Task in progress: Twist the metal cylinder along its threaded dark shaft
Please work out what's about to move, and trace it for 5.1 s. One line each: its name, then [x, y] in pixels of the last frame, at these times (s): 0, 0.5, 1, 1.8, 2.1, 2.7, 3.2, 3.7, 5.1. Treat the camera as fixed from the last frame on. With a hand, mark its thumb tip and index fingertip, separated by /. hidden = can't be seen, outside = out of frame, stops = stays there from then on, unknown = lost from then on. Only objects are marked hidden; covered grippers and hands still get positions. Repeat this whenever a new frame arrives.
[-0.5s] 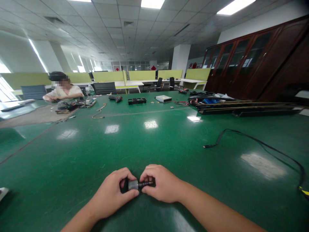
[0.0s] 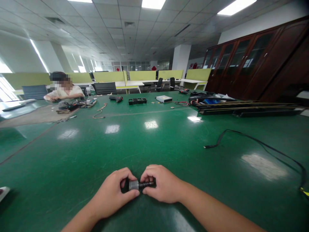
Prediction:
black coil spring: [147, 184] [147, 185] [150, 183] [158, 174] [154, 177] [147, 181] stops
left hand: [138, 192]/[135, 187] [137, 192]/[135, 187] [138, 192]/[135, 187] [137, 191]/[132, 187] [137, 191]/[132, 187] [138, 186]/[135, 187] [138, 192]/[134, 187] stops
right hand: [146, 192]/[143, 186] [146, 193]/[144, 186] [146, 190]/[146, 186] [155, 178]/[155, 176] [149, 184]/[148, 179] [144, 185]/[142, 184] [143, 191]/[139, 186] [144, 190]/[140, 185] [145, 190]/[145, 187]

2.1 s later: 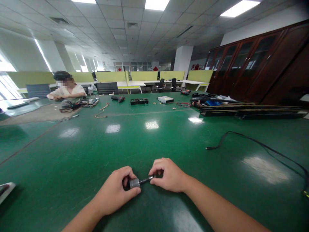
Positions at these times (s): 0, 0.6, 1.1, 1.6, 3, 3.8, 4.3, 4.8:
black coil spring: [156, 176] [149, 180] [149, 181] [149, 181] [151, 182] [154, 181] [159, 171] [148, 181]
right hand: [151, 183]/[150, 178] [146, 184]/[144, 183] [146, 190]/[142, 184] [147, 189]/[142, 184] [148, 189]/[147, 186] [151, 187]/[149, 185] [157, 173]/[156, 172] [152, 185]/[146, 180]

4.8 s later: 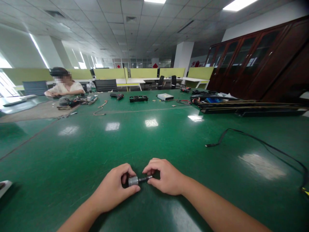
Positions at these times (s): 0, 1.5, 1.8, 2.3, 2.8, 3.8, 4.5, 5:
black coil spring: [147, 179] [149, 179] [156, 175] [159, 169] [147, 178] [147, 180] stops
right hand: [150, 183]/[145, 178] [149, 185]/[147, 182] [154, 182]/[152, 179] [157, 175]/[155, 173] [147, 184]/[143, 174] [143, 189]/[140, 182] [145, 187]/[143, 183] [147, 186]/[146, 183]

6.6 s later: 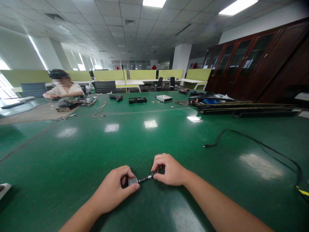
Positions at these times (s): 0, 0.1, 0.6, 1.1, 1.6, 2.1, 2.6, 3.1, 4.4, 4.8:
black coil spring: [157, 171] [157, 172] [150, 176] [146, 179] [147, 179] [147, 180] [148, 180] [148, 180] [153, 177] [157, 169]
right hand: [155, 176]/[154, 175] [154, 178]/[152, 176] [153, 181]/[148, 177] [147, 186]/[142, 181] [146, 186]/[142, 182] [144, 188]/[142, 182] [144, 187]/[141, 182] [145, 188]/[143, 184] [149, 184]/[149, 181] [154, 173]/[153, 172]

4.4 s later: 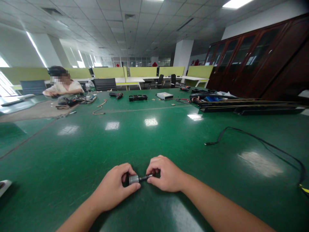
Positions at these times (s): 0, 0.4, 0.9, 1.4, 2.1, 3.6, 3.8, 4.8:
black coil spring: [153, 175] [157, 167] [155, 172] [147, 178] [147, 179] [158, 173] [157, 173] [148, 178]
right hand: [149, 182]/[149, 179] [154, 171]/[153, 170] [151, 178]/[149, 175] [146, 184]/[143, 180] [146, 186]/[143, 181] [157, 177]/[156, 176] [153, 180]/[152, 178] [147, 184]/[142, 180]

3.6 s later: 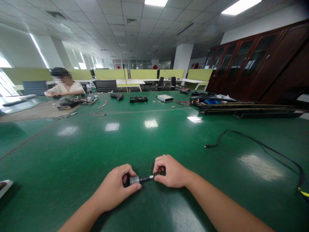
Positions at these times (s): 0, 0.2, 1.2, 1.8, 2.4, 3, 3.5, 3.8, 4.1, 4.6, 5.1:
black coil spring: [159, 174] [157, 174] [148, 179] [149, 180] [155, 179] [159, 175] [147, 180] stops
right hand: [157, 178]/[157, 178] [153, 181]/[152, 179] [148, 185]/[143, 181] [145, 189]/[142, 182] [152, 185]/[152, 182] [154, 184]/[155, 181] [148, 186]/[144, 182] stops

